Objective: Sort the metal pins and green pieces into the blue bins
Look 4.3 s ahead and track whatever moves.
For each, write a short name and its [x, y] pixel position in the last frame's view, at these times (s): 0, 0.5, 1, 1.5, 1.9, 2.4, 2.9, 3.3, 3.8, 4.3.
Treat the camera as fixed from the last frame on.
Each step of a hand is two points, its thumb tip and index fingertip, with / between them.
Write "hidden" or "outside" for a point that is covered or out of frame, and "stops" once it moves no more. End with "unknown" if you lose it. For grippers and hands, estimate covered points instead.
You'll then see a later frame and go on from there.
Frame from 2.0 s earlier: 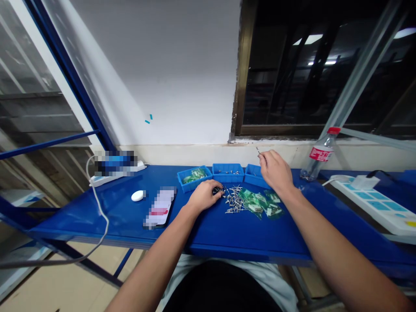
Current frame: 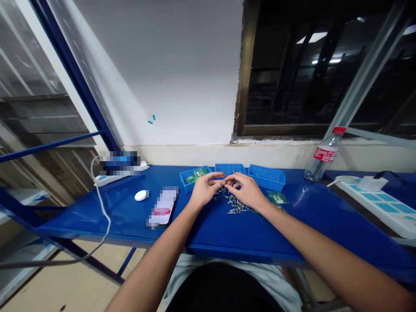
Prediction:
left hand: [226, 183]/[225, 175] [228, 184]/[229, 187] [224, 187]/[227, 185] [225, 185]/[227, 184] [219, 181]/[222, 180] [221, 184]/[224, 182] [218, 182]/[221, 180] [224, 183]/[226, 179] [233, 189]/[234, 187] [226, 186]/[227, 183]
right hand: [227, 185]/[224, 183] [230, 184]/[227, 182] [227, 185]/[226, 184] [230, 185]/[226, 184] [221, 211]/[221, 208] [218, 204]/[218, 204] [217, 201]/[218, 200] [229, 174]/[228, 178] [229, 171]/[228, 175] [227, 182]/[228, 180]

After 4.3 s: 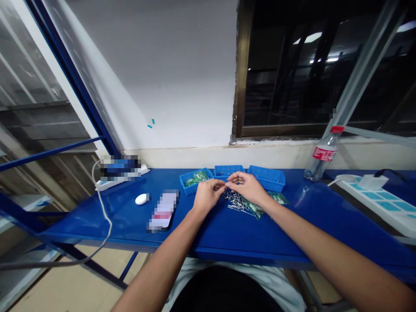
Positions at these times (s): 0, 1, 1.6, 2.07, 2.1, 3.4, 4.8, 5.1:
metal pin: [226, 184] [225, 184] [227, 184] [226, 184] [226, 184] [241, 169] hidden hidden
right hand: [226, 184]/[228, 182] [228, 184]/[228, 182] [231, 188]/[228, 185] [228, 186]/[227, 185] [227, 186]/[227, 185] [243, 171]/[240, 171] [232, 194]/[224, 193] [233, 193]/[225, 193]

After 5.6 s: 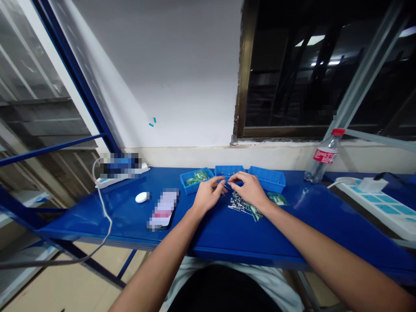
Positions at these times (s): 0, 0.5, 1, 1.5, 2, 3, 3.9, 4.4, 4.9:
metal pin: [228, 181] [225, 181] [229, 180] [227, 179] [225, 180] [242, 174] hidden hidden hidden
left hand: [225, 183]/[228, 180] [226, 183]/[225, 179] [228, 183]/[226, 178] [226, 183]/[224, 182] [225, 180]/[225, 180] [229, 193]/[231, 188] [222, 193]/[226, 188] stops
right hand: [232, 183]/[229, 184] [228, 186]/[225, 186] [229, 183]/[231, 181] [226, 184]/[228, 180] [225, 186]/[221, 184] [245, 170]/[242, 174] [229, 193]/[227, 191] [234, 190]/[229, 189] [235, 193]/[227, 192]

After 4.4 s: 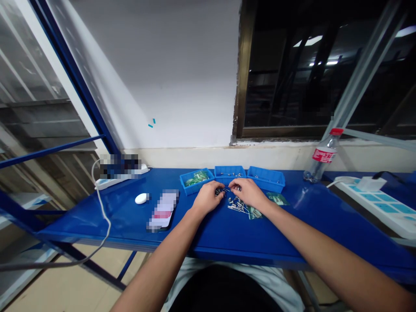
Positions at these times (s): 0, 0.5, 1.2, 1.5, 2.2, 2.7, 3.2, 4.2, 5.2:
left hand: [223, 193]/[226, 189] [224, 192]/[227, 189] [229, 185]/[231, 190] [227, 183]/[229, 192] [225, 188]/[228, 185] [227, 184]/[228, 188] [225, 188]/[227, 186] [226, 187]/[227, 185] [227, 185]/[228, 184]
right hand: [234, 190]/[229, 189] [234, 193]/[226, 192] [231, 185]/[226, 180] [230, 185]/[225, 182] stops

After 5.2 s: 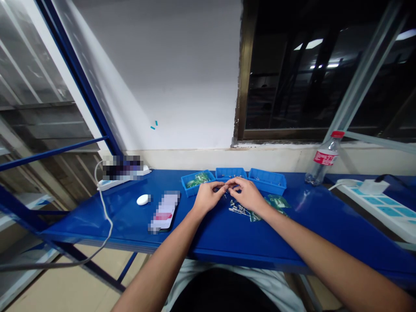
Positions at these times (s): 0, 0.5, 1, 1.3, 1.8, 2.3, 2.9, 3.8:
metal pin: [228, 185] [227, 186] [235, 178] [241, 172] hidden hidden hidden hidden
left hand: [228, 187]/[229, 186] [226, 189]/[227, 187] [225, 186]/[225, 182] [221, 183]/[222, 181] [220, 184]/[222, 181] [227, 186]/[228, 187] [226, 189]/[229, 188] [229, 187]/[230, 190]
right hand: [230, 189]/[226, 186] [228, 188]/[229, 186] [236, 180]/[235, 177] [242, 175]/[238, 173] [229, 192]/[225, 193] [234, 186]/[230, 179] [230, 186]/[227, 185] [232, 188]/[229, 187]

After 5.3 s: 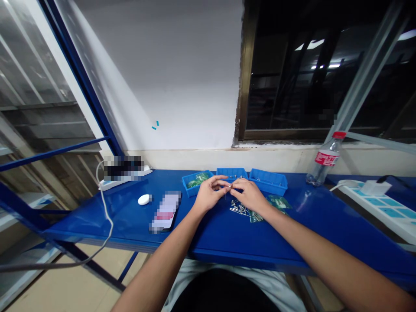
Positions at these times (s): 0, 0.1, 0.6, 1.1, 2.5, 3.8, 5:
metal pin: [231, 185] [231, 185] [240, 178] hidden hidden hidden hidden
left hand: [232, 189]/[228, 179] [230, 188]/[227, 178] [223, 182]/[223, 177] [223, 184]/[224, 179] [228, 188]/[227, 185] [228, 184]/[230, 183] [225, 184]/[228, 185]
right hand: [230, 190]/[228, 193] [230, 188]/[228, 193] [243, 173]/[239, 178] [236, 188]/[233, 187] [232, 187]/[229, 188] [228, 188]/[225, 188] [228, 199]/[223, 196]

